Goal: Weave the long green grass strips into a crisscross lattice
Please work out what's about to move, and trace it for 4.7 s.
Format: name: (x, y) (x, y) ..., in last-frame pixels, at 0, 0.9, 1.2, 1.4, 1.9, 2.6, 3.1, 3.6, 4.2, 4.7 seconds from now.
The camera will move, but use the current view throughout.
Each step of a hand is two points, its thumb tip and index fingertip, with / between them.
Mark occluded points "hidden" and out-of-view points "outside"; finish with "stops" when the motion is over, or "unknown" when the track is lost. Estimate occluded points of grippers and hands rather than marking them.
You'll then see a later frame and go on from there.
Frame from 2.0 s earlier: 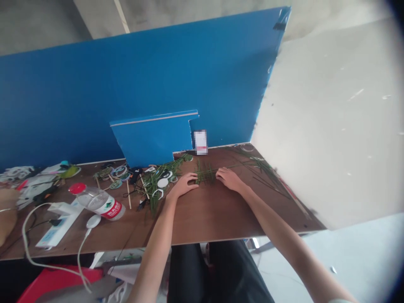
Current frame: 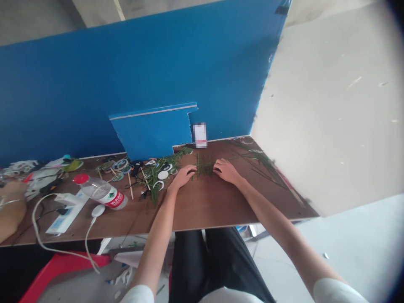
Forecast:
right hand: (214, 170)/(215, 171) (214, 169)/(214, 168) (215, 169)/(214, 166) (212, 169)/(211, 169) (212, 167)/(211, 169) (212, 168)/(212, 168) (212, 169)/(207, 170) (213, 166)/(210, 163) stops

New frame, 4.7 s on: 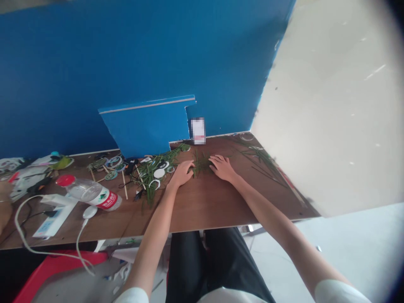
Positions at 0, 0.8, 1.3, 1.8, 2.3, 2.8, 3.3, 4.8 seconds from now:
left hand: (191, 171)/(196, 167) (194, 170)/(196, 164) (194, 172)/(197, 164) (196, 171)/(198, 164) (195, 170)/(198, 162) (198, 168)/(199, 162) (198, 168)/(200, 161) (203, 171)/(199, 161)

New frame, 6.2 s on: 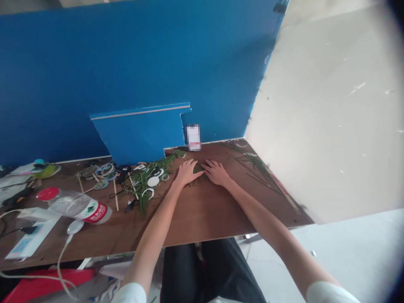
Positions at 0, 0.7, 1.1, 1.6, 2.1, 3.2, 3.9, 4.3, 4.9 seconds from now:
left hand: (202, 172)/(197, 162) (204, 175)/(198, 163) (205, 176)/(201, 165) (203, 178)/(198, 165) (208, 175)/(201, 162) (189, 175)/(189, 169) stops

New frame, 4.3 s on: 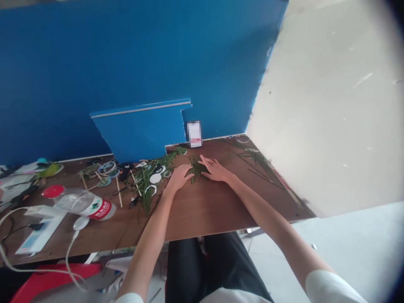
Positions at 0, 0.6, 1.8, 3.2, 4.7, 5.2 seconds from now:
long green grass strip: hidden hidden hidden (242, 152) (215, 165) (213, 167)
left hand: (194, 175)/(194, 167) (192, 175)/(193, 167) (188, 173)/(191, 167) (187, 173)/(190, 169) (196, 173)/(200, 161) (195, 173)/(199, 160)
right hand: (202, 173)/(202, 155) (213, 163)/(208, 156) (251, 158)/(250, 153) (247, 152)/(245, 151) (216, 169)/(204, 164) (210, 170)/(202, 166)

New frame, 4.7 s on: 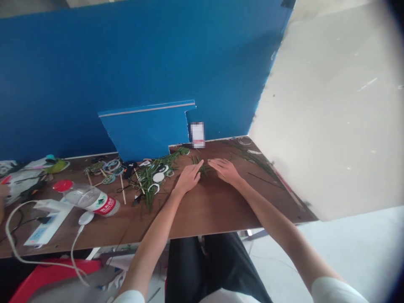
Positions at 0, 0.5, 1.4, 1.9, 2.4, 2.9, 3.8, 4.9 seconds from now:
long green grass strip: (218, 166) (215, 167) (217, 164) (219, 166) (221, 167) (220, 170) (220, 171) (215, 175)
left hand: (199, 173)/(203, 161) (198, 172)/(202, 160) (202, 173)/(205, 173) (208, 173)/(209, 174) (209, 171)/(209, 171) (207, 172)/(208, 173) (206, 171)/(208, 173) (197, 167)/(204, 168)
right hand: (219, 169)/(207, 165) (212, 170)/(205, 165) (220, 164)/(217, 165) (221, 173)/(219, 174) (224, 172)/(223, 172) (223, 176)/(222, 177) (222, 174)/(224, 176) (217, 177)/(218, 176)

